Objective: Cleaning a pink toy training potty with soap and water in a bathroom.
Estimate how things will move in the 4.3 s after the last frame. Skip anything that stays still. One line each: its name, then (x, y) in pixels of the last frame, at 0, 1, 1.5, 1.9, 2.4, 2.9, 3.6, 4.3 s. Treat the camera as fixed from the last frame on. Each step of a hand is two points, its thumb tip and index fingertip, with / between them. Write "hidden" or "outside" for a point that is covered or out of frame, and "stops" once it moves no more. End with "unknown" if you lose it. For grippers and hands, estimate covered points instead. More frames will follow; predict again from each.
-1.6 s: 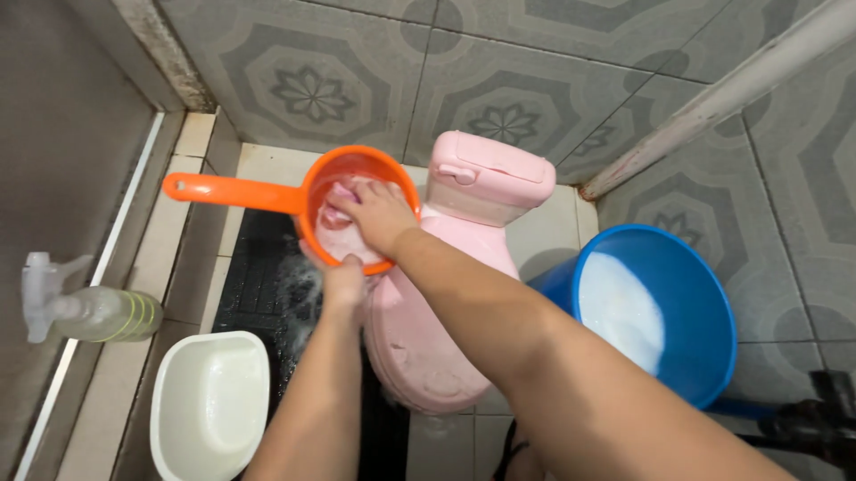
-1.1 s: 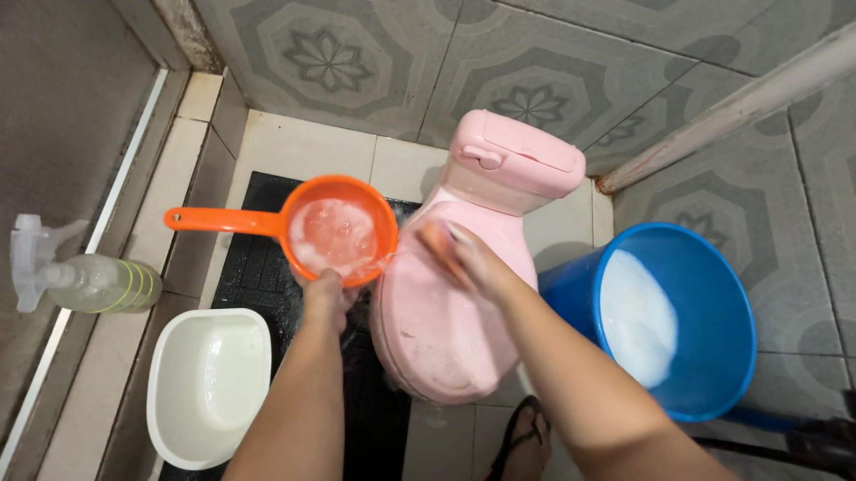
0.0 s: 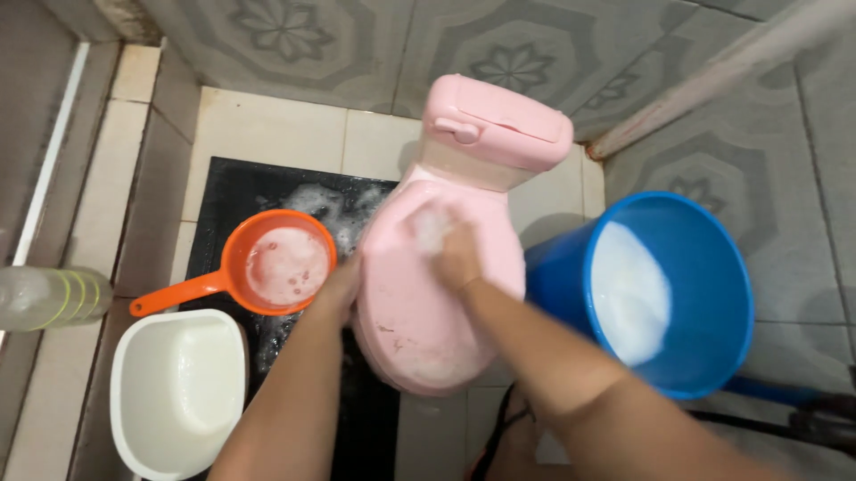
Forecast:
orange and pink sponge: (432, 230) (516, 250) (464, 198) (522, 202) (539, 190) (483, 180) (462, 169) (437, 200)
left hand: (363, 243)/(381, 261) (407, 271)/(386, 237) (413, 271)/(395, 238) (420, 275)/(409, 238) stops
right hand: (421, 232)/(427, 222) (507, 264)/(517, 254) (463, 209)/(474, 203) (534, 196)/(519, 191) (564, 171)/(546, 176) (497, 166)/(489, 173) (476, 156)/(472, 156) (455, 190)/(441, 187)

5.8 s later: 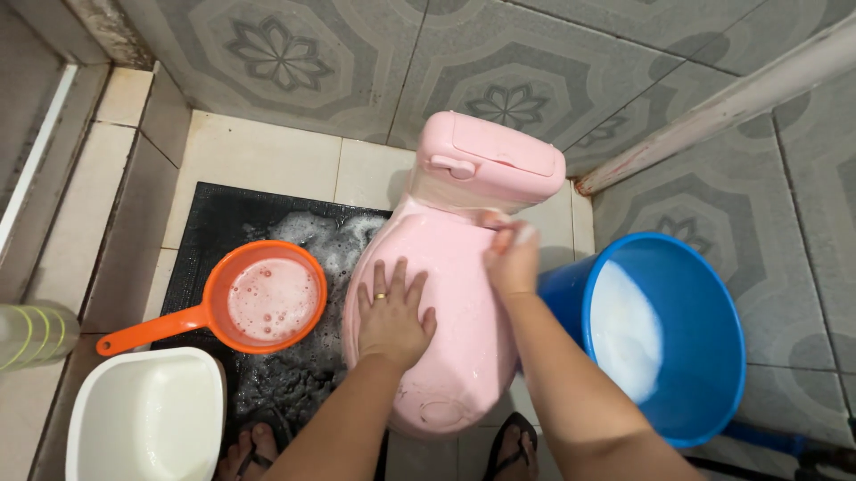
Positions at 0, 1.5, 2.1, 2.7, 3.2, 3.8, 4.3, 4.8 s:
orange and pink sponge: (507, 232) (561, 148) (513, 147) (514, 146) (445, 152) (422, 179) (489, 227) (441, 240)
left hand: (430, 311)/(420, 271) (429, 310)/(419, 269) (431, 313)/(420, 273) (435, 310)/(423, 268) (434, 309)/(424, 267) (435, 309)/(424, 268) (439, 306)/(423, 264) (417, 294)/(407, 269)
right hand: (492, 248)/(500, 229) (541, 138)/(561, 142) (513, 170)/(513, 146) (510, 155)/(505, 136) (439, 190)/(425, 175) (428, 192)/(418, 166) (486, 237)/(499, 229) (438, 242)/(436, 233)

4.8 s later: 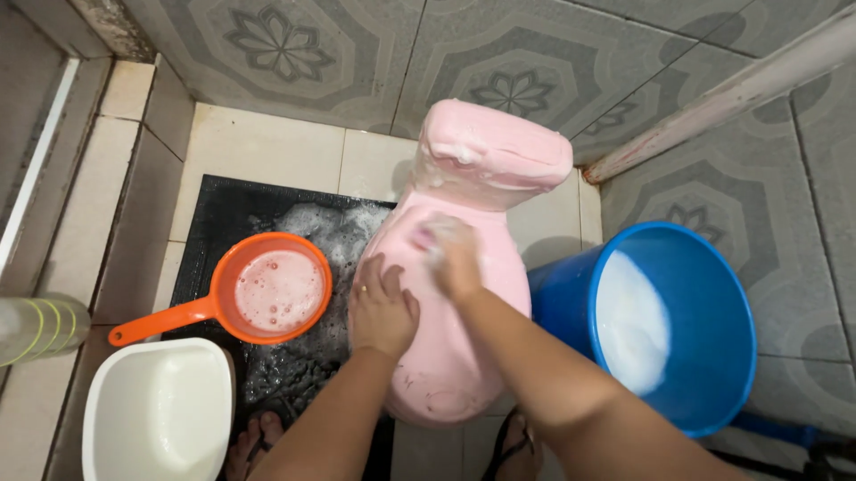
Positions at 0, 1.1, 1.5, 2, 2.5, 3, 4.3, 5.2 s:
orange plastic water dipper: (266, 289) (266, 289) (266, 289) (266, 289) (266, 289) (266, 289) (280, 229) (290, 250)
orange and pink sponge: (432, 238) (387, 319) (421, 416) (433, 394) (414, 382) (428, 260) (376, 222) (481, 236)
left hand: (408, 293)/(397, 268) (380, 271)/(385, 248) (411, 296)/(378, 247) (403, 290)/(373, 248) (397, 286)/(377, 248) (398, 276)/(378, 245) (284, 271)/(280, 260) (301, 287)/(292, 275)
right hand: (429, 239)/(427, 230) (383, 333)/(377, 305) (435, 441)/(398, 422) (437, 411)/(432, 385) (408, 369)/(405, 369) (427, 257)/(432, 260) (371, 231)/(354, 213) (476, 251)/(484, 224)

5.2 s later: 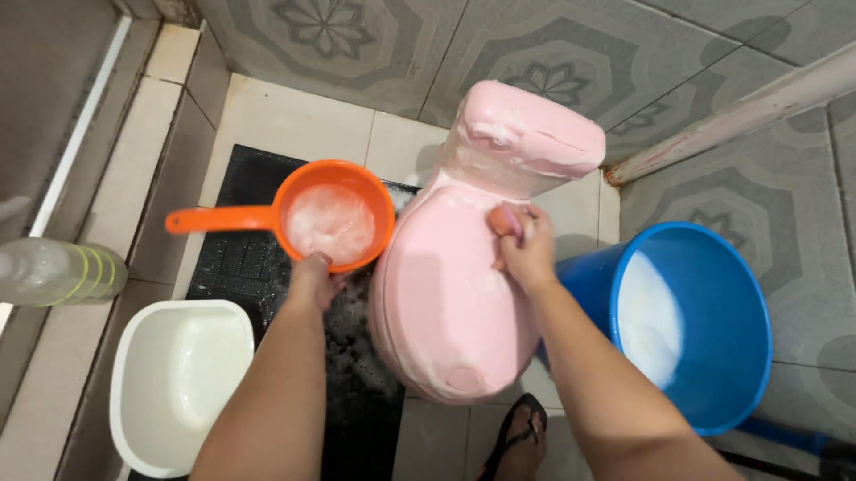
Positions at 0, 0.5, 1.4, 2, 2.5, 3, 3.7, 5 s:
orange plastic water dipper: (329, 216) (311, 235) (303, 229) stops
orange and pink sponge: (507, 222) (523, 259) (496, 293) (479, 315) (495, 99) (580, 154) (753, 179) (446, 264)
pink and white toy training potty: (465, 244) (465, 244) (465, 244) (465, 244) (484, 250) (501, 244) (623, 212) (504, 232)
left hand: (329, 258)/(320, 246) (316, 269)/(308, 266) (427, 266)/(409, 231) (426, 266)/(414, 230) (484, 132)/(478, 74) (503, 168)/(480, 100) (584, 94)/(549, 63) (384, 255)/(403, 251)
right hand: (501, 236)/(510, 211) (522, 252)/(525, 243) (445, 194)/(449, 200) (488, 339)/(490, 309) (485, 113)/(497, 93) (594, 130)/(569, 129) (778, 152)/(762, 142) (438, 277)/(441, 250)

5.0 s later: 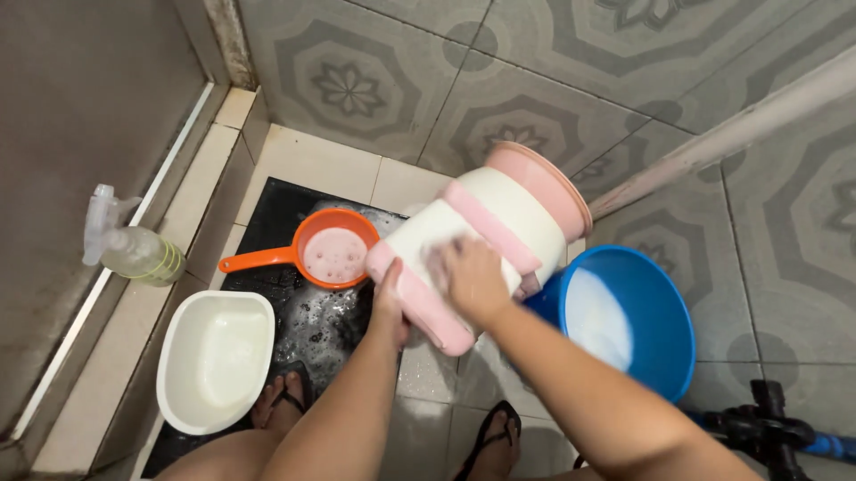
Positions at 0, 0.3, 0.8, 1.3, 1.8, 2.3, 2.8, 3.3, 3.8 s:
orange and pink sponge: (443, 263) (501, 245) (447, 291) (453, 278) (519, 240) (533, 233) (537, 232) (530, 229) (530, 250)
pink and white toy training potty: (484, 243) (480, 247) (456, 265) (458, 246) (449, 249) (450, 226) (463, 228) (481, 227) (501, 244)
clear spray bottle with yellow stripes: (131, 250) (131, 250) (131, 250) (131, 250) (131, 250) (131, 250) (131, 250) (175, 230) (159, 244)
left hand: (396, 261)/(408, 263) (394, 267)/(387, 283) (335, 306)/(363, 306) (357, 291)/(348, 320) (343, 210)/(381, 214) (329, 262)/(299, 275) (330, 277)/(327, 292) (215, 239)/(146, 247) (161, 235)/(122, 242)
right hand: (436, 272)/(439, 253) (488, 257)/(500, 235) (439, 307)/(451, 295) (443, 294)/(458, 283) (493, 247)/(492, 234) (508, 227)/(510, 196) (513, 227)/(511, 213) (509, 220)/(509, 220) (513, 235)/(512, 225)

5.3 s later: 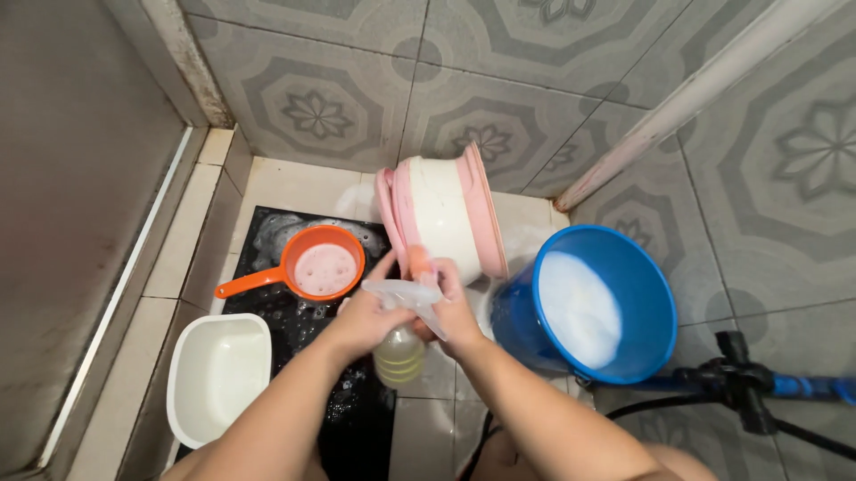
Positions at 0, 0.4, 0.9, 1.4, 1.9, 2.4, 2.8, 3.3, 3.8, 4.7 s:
orange and pink sponge: (421, 269) (378, 248) (425, 269) (377, 263) (379, 268) (344, 250) (336, 247) (338, 247) (341, 248) (354, 258)
clear spray bottle with yellow stripes: (399, 341) (391, 324) (448, 305) (489, 345) (498, 371) (466, 417) (451, 434) (475, 434) (497, 398) (475, 348)
left hand: (415, 312)/(402, 257) (408, 280)/(414, 266) (471, 332)/(441, 265) (419, 298)/(380, 256) (416, 299)/(382, 262) (384, 275)/(350, 241) (377, 274)/(347, 235) (380, 276)/(350, 239) (383, 278)/(355, 243) (382, 279)/(363, 253)
right hand: (430, 286)/(434, 277) (442, 303)/(458, 265) (433, 291)/(441, 271) (491, 304)/(492, 286) (492, 329)/(493, 320) (448, 378)/(444, 353) (432, 395)/(432, 376) (461, 389)/(464, 380) (489, 356)/(484, 341) (459, 302)/(459, 297)

